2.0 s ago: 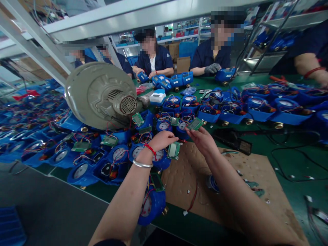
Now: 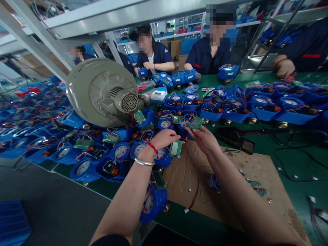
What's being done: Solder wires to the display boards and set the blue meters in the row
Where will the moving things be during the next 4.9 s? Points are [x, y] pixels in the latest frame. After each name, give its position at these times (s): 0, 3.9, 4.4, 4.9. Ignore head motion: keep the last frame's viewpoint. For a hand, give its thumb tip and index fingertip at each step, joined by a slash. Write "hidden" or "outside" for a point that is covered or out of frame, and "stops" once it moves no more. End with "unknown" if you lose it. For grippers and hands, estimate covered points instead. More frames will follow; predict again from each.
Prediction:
green display circuit board: [176, 148] [178, 120] stops
green display circuit board: [196, 123] [180, 134] stops
left hand: [183, 137]/[172, 142] [166, 122]/[170, 123] [166, 120]/[170, 122] [173, 118]/[177, 119]
right hand: [192, 130]/[193, 124] outside unknown

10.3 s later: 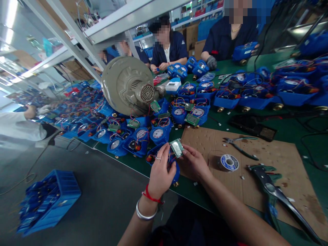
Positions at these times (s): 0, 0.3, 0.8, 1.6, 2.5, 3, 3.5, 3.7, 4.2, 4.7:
blue water meter with wired board: [163, 161] [163, 161] [163, 161] [163, 161] [170, 166] [174, 165] [177, 140] [176, 139] [177, 138] [179, 138]
green display circuit board: [177, 148] [176, 148] [176, 148] [178, 148] [177, 155] [187, 157] [189, 137] [188, 138] [193, 135] [197, 135]
left hand: [173, 161]/[172, 145] [173, 161]/[171, 145] [173, 161]/[171, 145] [174, 160]/[174, 145] [165, 165]/[167, 148] [160, 173]/[157, 158] [149, 173]/[148, 161] [151, 171]/[151, 160] [160, 169]/[163, 158] [159, 148]/[163, 138]
right hand: [184, 151]/[180, 145] [183, 151]/[180, 145] [183, 151]/[179, 145] [185, 151]/[180, 146] [173, 166]/[172, 157] [183, 167]/[182, 161] [183, 142]/[185, 138] [181, 142]/[184, 136] [187, 142]/[192, 134] [197, 144]/[198, 135]

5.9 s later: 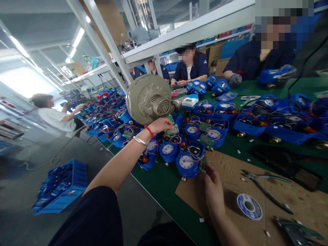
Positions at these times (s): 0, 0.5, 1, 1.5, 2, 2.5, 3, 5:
green display circuit board: [172, 130] [166, 135] [166, 137] [164, 133] [164, 132] [165, 134] [167, 136] hidden
left hand: [175, 128]/[172, 128] [168, 131]/[169, 132] [167, 133]/[168, 132] [164, 131]/[166, 130] [162, 134]/[165, 128] [163, 138]/[166, 133] [164, 139]/[165, 133] [177, 118]/[174, 117]

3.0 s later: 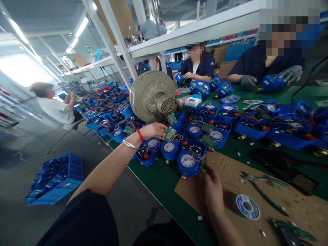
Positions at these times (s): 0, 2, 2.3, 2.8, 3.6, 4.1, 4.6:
left hand: [167, 136]/[168, 131] [180, 117]/[178, 116] [180, 123]/[177, 117] [181, 122]/[178, 118] [179, 120]/[176, 118] [163, 149]/[162, 152] [154, 200]/[159, 204]

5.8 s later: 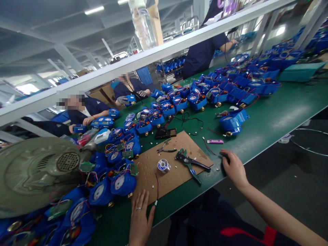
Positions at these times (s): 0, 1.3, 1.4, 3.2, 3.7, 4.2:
blue water meter with wired board: [124, 180] [123, 182] [124, 183] hidden [111, 207] [112, 208]
green display circuit board: [134, 169] [131, 171] [131, 172] [127, 217] [127, 211] [126, 210]
left hand: [151, 207]/[149, 192] [116, 191]/[119, 185] [117, 193]/[118, 187] unknown
right hand: [224, 159]/[221, 152] [125, 169]/[129, 167] [125, 173]/[129, 168] [140, 216]/[133, 204] [131, 215]/[133, 204] [124, 211]/[125, 210]

